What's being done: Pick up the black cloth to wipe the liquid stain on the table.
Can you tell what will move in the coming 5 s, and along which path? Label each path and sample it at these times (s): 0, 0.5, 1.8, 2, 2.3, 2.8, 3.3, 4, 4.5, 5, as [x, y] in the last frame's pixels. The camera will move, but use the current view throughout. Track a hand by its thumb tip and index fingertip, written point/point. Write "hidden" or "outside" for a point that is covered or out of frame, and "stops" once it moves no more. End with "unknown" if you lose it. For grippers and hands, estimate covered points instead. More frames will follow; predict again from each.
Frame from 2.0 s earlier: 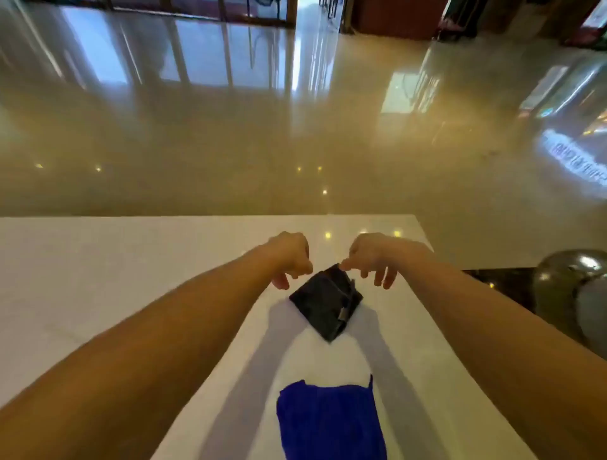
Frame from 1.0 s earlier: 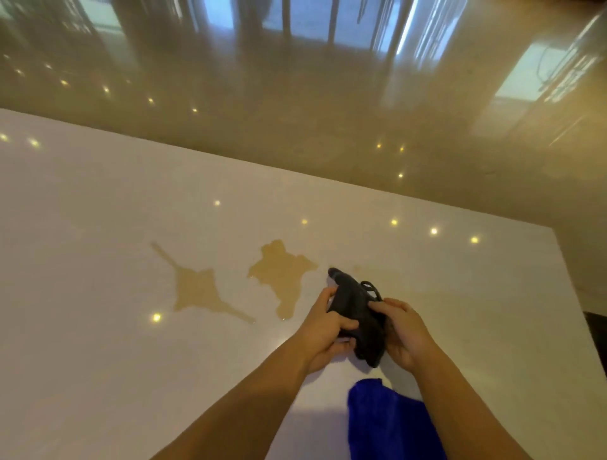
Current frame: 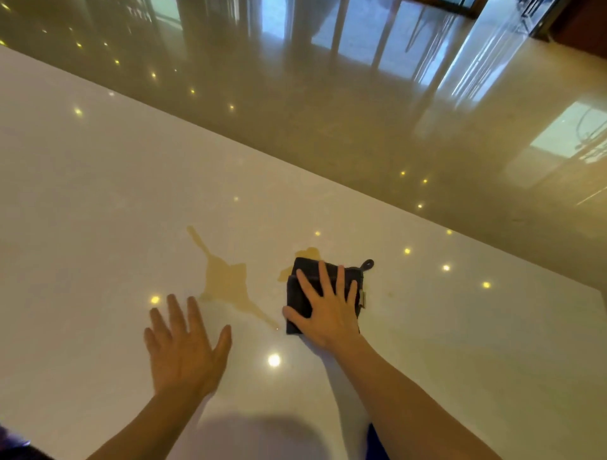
black cloth: [323, 294] [324, 306] [388, 302] [398, 301] [322, 308] [377, 256] [249, 258] [241, 251] [195, 252] [283, 317]
right hand: [286, 307]/[300, 270] [287, 316]/[299, 287] unknown

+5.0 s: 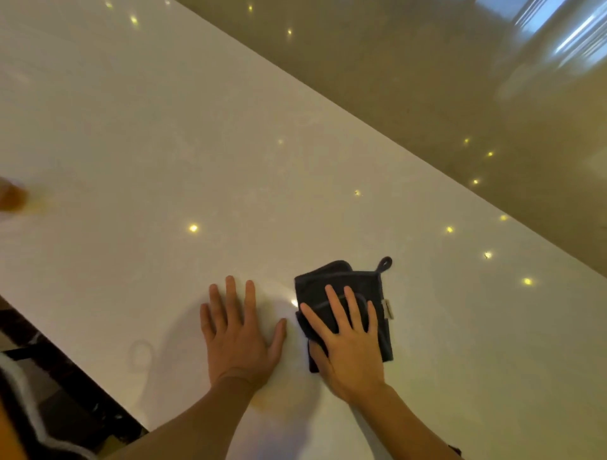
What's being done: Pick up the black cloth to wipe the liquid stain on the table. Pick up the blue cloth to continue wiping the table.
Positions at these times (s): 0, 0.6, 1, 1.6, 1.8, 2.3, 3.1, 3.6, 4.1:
black cloth: [343, 313] [372, 259] [356, 275] [342, 281] [367, 323] [328, 301] [552, 342] [518, 349] [518, 349]
left hand: [282, 319]/[247, 282] [280, 319]/[245, 284] [282, 320]/[247, 283] [283, 321]/[247, 284] [282, 319]/[247, 285] [283, 323]/[246, 284] [314, 342]/[287, 305] outside [341, 367]/[316, 315]
right hand: [310, 338]/[307, 302] [355, 278]/[347, 251] [326, 283]/[334, 252] [315, 297]/[320, 265] [356, 358]/[343, 325] [310, 330]/[307, 299] [538, 339]/[582, 321] outside [406, 368]/[452, 346]

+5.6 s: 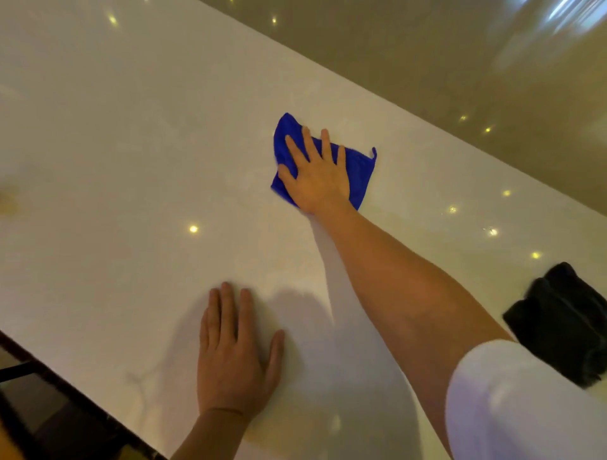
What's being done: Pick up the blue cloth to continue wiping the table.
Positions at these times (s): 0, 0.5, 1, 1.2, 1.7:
blue cloth: [322, 168] [340, 379] [273, 187] [316, 348] outside
left hand: [275, 333]/[241, 294] [276, 332]/[240, 290] [276, 330]/[242, 294] [274, 331]/[241, 293] [316, 363]/[280, 331]
right hand: [283, 166]/[295, 141] [313, 400]/[307, 350] [243, 182]/[249, 156] [280, 294]/[285, 257] [369, 431]/[425, 381]

